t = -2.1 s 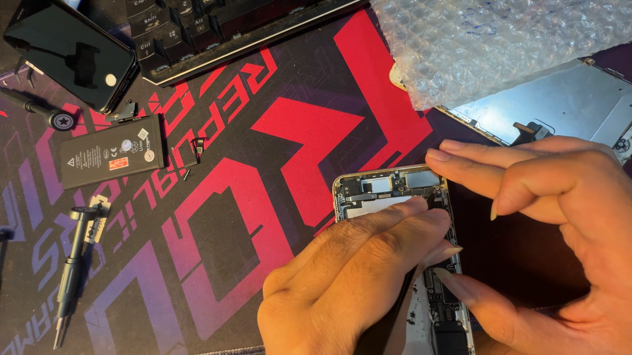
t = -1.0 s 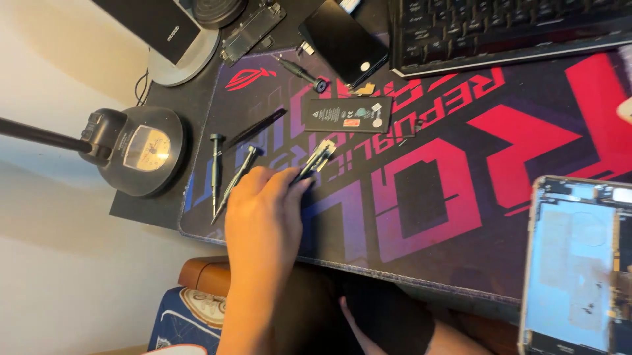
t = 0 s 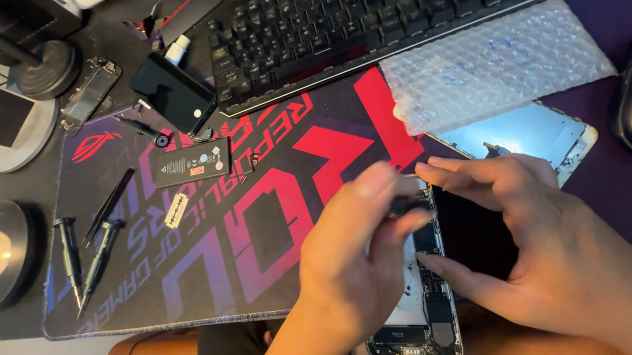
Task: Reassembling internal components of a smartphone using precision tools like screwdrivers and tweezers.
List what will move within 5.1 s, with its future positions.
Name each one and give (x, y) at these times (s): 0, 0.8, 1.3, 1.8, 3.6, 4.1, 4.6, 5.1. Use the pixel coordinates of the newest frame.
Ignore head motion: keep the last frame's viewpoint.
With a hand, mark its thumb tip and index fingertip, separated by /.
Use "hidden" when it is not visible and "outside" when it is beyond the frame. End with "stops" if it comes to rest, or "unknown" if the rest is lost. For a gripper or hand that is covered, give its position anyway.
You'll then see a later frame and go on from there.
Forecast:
dark precision screwdriver: (405, 205) (406, 190) (408, 192) hidden hidden hidden (58, 238) (58, 238)
black phone battery: (193, 163) (193, 163) (193, 163) (193, 163) (193, 163) (193, 163) (193, 161) (176, 212)
opened smartphone body: (415, 276) (416, 278) (416, 279) (417, 281) (386, 244) (399, 252) (368, 251) (377, 248)
left hand: (412, 212)/(404, 198) (411, 197)/(389, 162) (409, 201)/(392, 156) (467, 202)/(517, 135) outside/(354, 339) (37, 307)/(24, 295) (185, 192)/(169, 152) (171, 239)/(167, 224)
right hand: (433, 270)/(436, 169) (425, 270)/(441, 179) (426, 272)/(448, 185) (431, 264)/(433, 163) (414, 238)/(428, 165) (421, 265)/(419, 172) (351, 307)/(387, 191) (403, 322)/(417, 206)

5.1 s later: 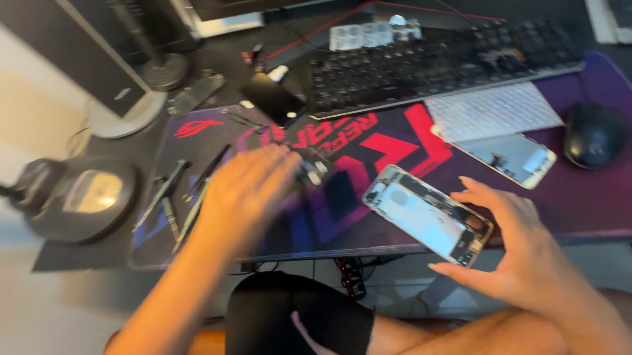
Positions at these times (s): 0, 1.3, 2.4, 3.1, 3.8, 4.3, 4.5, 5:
black phone battery: (306, 165) (435, 217) (429, 224) (412, 221) (414, 221) (415, 220) (416, 221) (409, 224)
opened smartphone body: (428, 217) (423, 216) (428, 217) (423, 217) (423, 217) (423, 217) (424, 217) (413, 220)
left hand: (300, 182)/(304, 169) (417, 222)/(434, 209) (412, 219)/(427, 203) (424, 235)/(393, 192) (443, 236)/(398, 199) (452, 240)/(392, 197) (441, 246)/(394, 207) (408, 263)/(378, 226)
right hand: (442, 275)/(460, 185) (438, 265)/(457, 205) (438, 269)/(457, 204) (436, 273)/(459, 198) (444, 265)/(460, 203) (447, 268)/(460, 199) (468, 260)/(486, 187) (509, 203)/(538, 151)

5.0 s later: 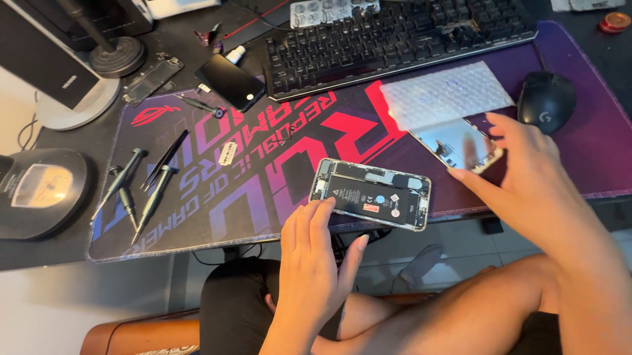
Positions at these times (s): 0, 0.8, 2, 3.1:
opened smartphone body: (370, 193) (370, 193) (366, 212) (143, 130)
white phone screen assembly: (456, 144) (411, 138) (367, 204) (133, 125)
left hand: (362, 236)/(331, 202) (322, 314)/(309, 291) (307, 319)/(296, 292) (310, 310)/(304, 283)
right hand: (460, 172)/(488, 119) (453, 172)/(453, 159) (391, 246)/(394, 172) (158, 143)/(161, 91)

